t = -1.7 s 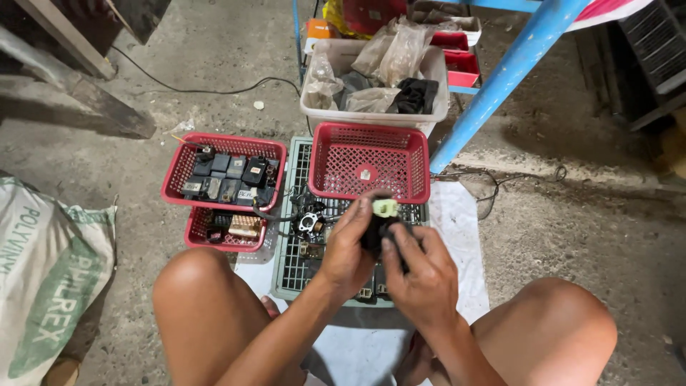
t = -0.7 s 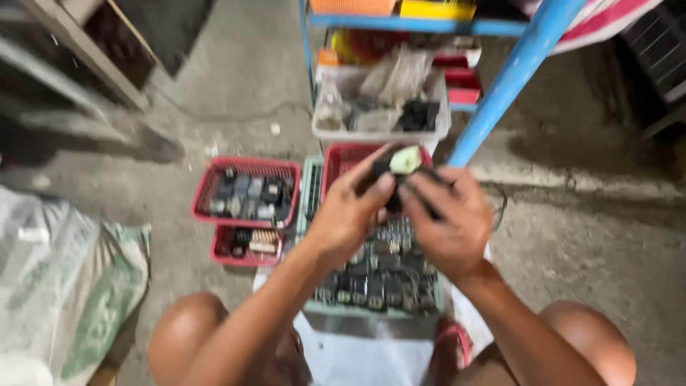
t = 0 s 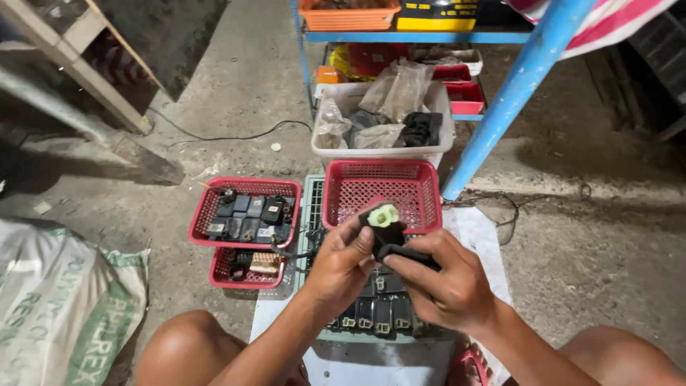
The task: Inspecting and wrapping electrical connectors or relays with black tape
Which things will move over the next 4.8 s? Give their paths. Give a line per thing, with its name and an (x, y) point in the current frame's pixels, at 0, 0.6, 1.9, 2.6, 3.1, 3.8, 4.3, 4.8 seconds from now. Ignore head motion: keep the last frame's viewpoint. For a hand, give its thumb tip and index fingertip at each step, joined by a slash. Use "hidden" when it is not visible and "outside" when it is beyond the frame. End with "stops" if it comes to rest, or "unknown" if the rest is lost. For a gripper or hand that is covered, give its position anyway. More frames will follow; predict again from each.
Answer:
black module with pale green connector: (384, 228) (374, 229) (379, 238) (387, 241) (385, 233) (387, 234) (387, 237) (383, 245)
black cloth: (409, 255) (397, 251) (419, 261) (425, 244) (413, 245) (420, 254) (446, 246) (429, 252)
left hand: (372, 233)/(388, 208) (369, 240)/(370, 204) (373, 249)/(378, 209) (372, 234)/(383, 217) (382, 243)/(384, 216) (382, 245)/(380, 217) (375, 241)/(378, 219) (373, 247)/(377, 221)
right hand: (403, 270)/(389, 258) (404, 267)/(384, 252) (402, 263)/(407, 245) (410, 248)/(419, 229) (402, 248)/(393, 238) (421, 253)/(402, 246) (438, 238)/(418, 233) (410, 251)/(406, 244)

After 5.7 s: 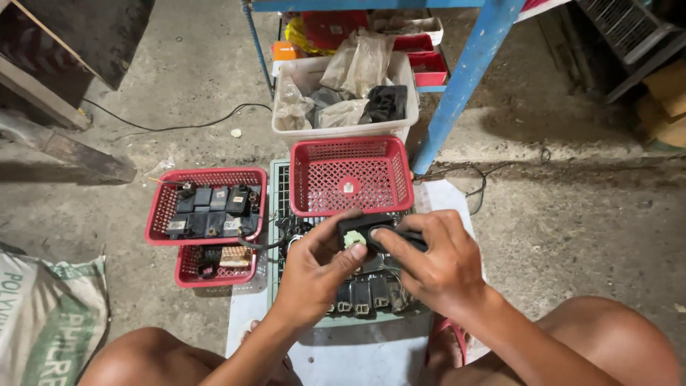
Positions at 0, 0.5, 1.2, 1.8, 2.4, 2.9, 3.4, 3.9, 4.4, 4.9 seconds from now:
black cloth: (404, 237) (404, 239) (402, 246) (411, 236) (408, 239) (409, 236) (408, 265) (405, 254) (414, 255) (419, 235)
left hand: (362, 255)/(363, 216) (353, 251)/(361, 214) (372, 258)/(371, 218) (342, 240)/(349, 208) (365, 257)/(362, 220) (368, 263)/(361, 218) (382, 275)/(368, 222) (365, 257)/(353, 214) (343, 237)/(345, 211) (372, 260)/(363, 226)
right hand: (411, 251)/(380, 230) (402, 249)/(392, 225) (387, 254)/(377, 235) (414, 246)/(393, 226) (398, 238)/(402, 222) (391, 239)/(381, 222) (403, 234)/(390, 243) (394, 245)/(380, 221) (403, 234)/(394, 222) (400, 229)/(403, 217)

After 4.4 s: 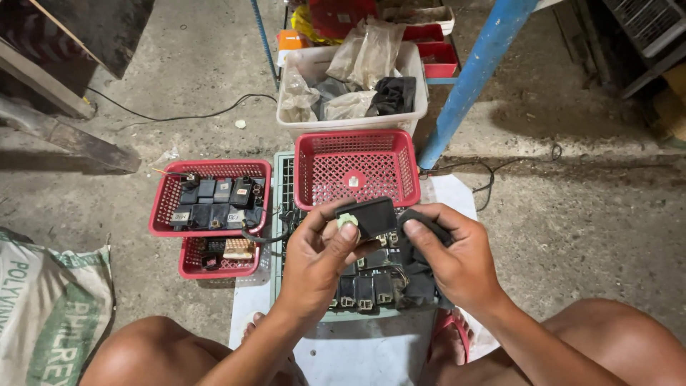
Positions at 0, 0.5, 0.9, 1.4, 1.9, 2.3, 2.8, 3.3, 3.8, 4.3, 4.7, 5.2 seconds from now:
black module with pale green connector: (366, 219) (377, 229) (372, 217) (364, 216) (371, 228) (357, 233) (353, 229) (358, 229) (376, 245) (377, 240) (385, 250) (387, 242)
black cloth: (421, 252) (427, 231) (411, 265) (415, 233) (423, 254) (384, 263) (373, 245) (377, 243) (405, 254) (401, 271) (402, 291) (406, 284)
left hand: (350, 233)/(352, 206) (378, 257)/(369, 222) (373, 249)/(360, 210) (364, 249)/(350, 211) (354, 244)/(351, 206) (332, 209)/(368, 201) (329, 210)/(358, 209) (334, 209)/(362, 207) (371, 241)/(385, 222) (373, 252)/(393, 215) (397, 276)/(402, 218) (397, 274)/(390, 220)
right hand: (411, 230)/(402, 218) (408, 226)/(411, 213) (396, 230)/(397, 252) (395, 227)/(391, 231) (418, 220)/(409, 199) (368, 268)/(382, 207) (353, 259)/(359, 210) (354, 253)/(360, 213) (413, 217)/(390, 196) (399, 256)/(382, 204) (415, 229)/(382, 241) (420, 220)/(382, 215)

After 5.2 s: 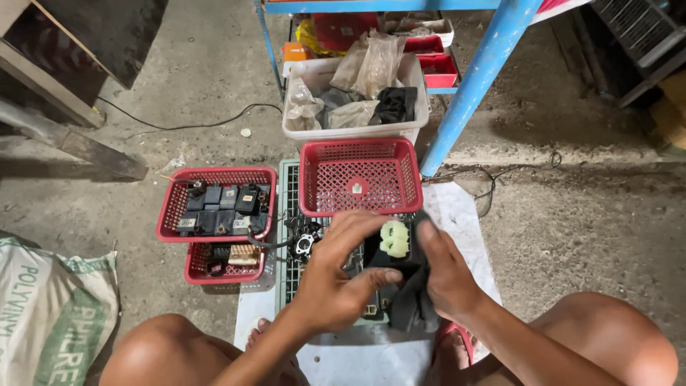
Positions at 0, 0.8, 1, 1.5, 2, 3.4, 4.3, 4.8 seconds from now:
black module with pale green connector: (392, 247) (379, 227) (380, 230) (378, 220) (374, 216) (372, 240) (382, 217) (371, 219)
black cloth: (411, 289) (406, 235) (405, 230) (409, 228) (402, 234) (407, 225) (406, 276) (417, 244)
left hand: (402, 278)/(396, 225) (368, 234)/(398, 245) (371, 238)/(397, 249) (375, 239)/(389, 220) (370, 241)/(382, 206) (358, 217)/(383, 208) (376, 232)/(361, 195) (355, 218)/(362, 181)
right hand: (425, 226)/(387, 221) (385, 241)/(385, 204) (391, 228)/(388, 209) (385, 231)/(384, 197) (375, 250)/(382, 193) (388, 217)/(390, 226) (411, 233)/(381, 210) (413, 223)/(409, 203)

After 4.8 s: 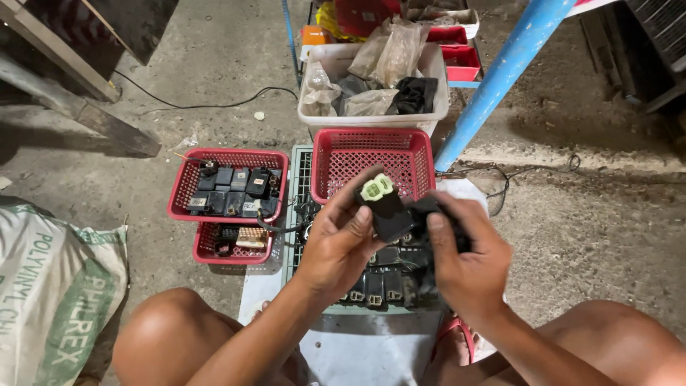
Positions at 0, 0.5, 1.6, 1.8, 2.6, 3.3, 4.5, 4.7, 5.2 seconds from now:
black module with pale green connector: (386, 208) (395, 204) (361, 169) (351, 158) (333, 151) (328, 150) stops
black cloth: (431, 236) (412, 229) (378, 202) (365, 192) (361, 228) (358, 253) (373, 272) (382, 276) (383, 264)
black module with pale green connector: hidden hidden hidden hidden hidden hidden (338, 266) (355, 250) (371, 217)
left hand: (368, 206)/(376, 168) (373, 213)/(375, 180) (349, 169)/(347, 147) (339, 163)/(338, 144) (308, 155)/(308, 139) (314, 247)/(314, 238) (323, 273)/(333, 263) (323, 265)/(341, 259) (367, 247)/(361, 199)
right hand: (428, 214)/(425, 194) (394, 231)/(393, 224) (355, 209)/(375, 176) (344, 196)/(367, 175) (330, 176)/(348, 180) (335, 241)/(341, 222) (366, 250)/(366, 244) (364, 225)/(365, 232) (390, 208)/(387, 199)

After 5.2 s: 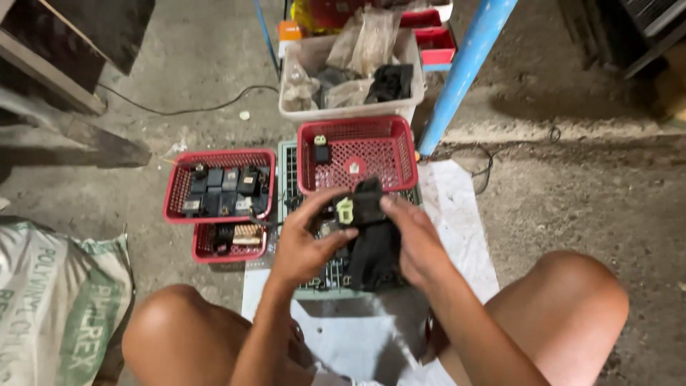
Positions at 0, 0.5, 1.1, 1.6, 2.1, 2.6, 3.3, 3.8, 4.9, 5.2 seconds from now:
black cloth: (375, 252) (390, 232) (355, 236) (348, 248) (349, 250) (371, 278) (378, 263) (361, 289) stops
black module with pale green connector: (360, 209) (351, 221) (343, 225) (330, 225) (335, 231) (325, 224) (341, 223) (331, 225) (338, 238) (327, 237)
left hand: (358, 238)/(349, 193) (329, 214)/(347, 182) (324, 213)/(351, 191) (302, 207)/(328, 185) (312, 216)/(336, 192) (295, 207)/(319, 184) (317, 202)/(345, 186) (311, 213)/(323, 196) (327, 214)/(337, 221) (313, 214)/(323, 218)
right hand: (377, 199)/(375, 191) (385, 221)/(384, 205) (348, 253)/(341, 234) (358, 256)/(334, 244) (358, 255)/(330, 249) (381, 241)/(360, 236) (371, 250)/(368, 228) (366, 250)/(367, 232) (356, 251)/(356, 244) (357, 246)/(356, 245)

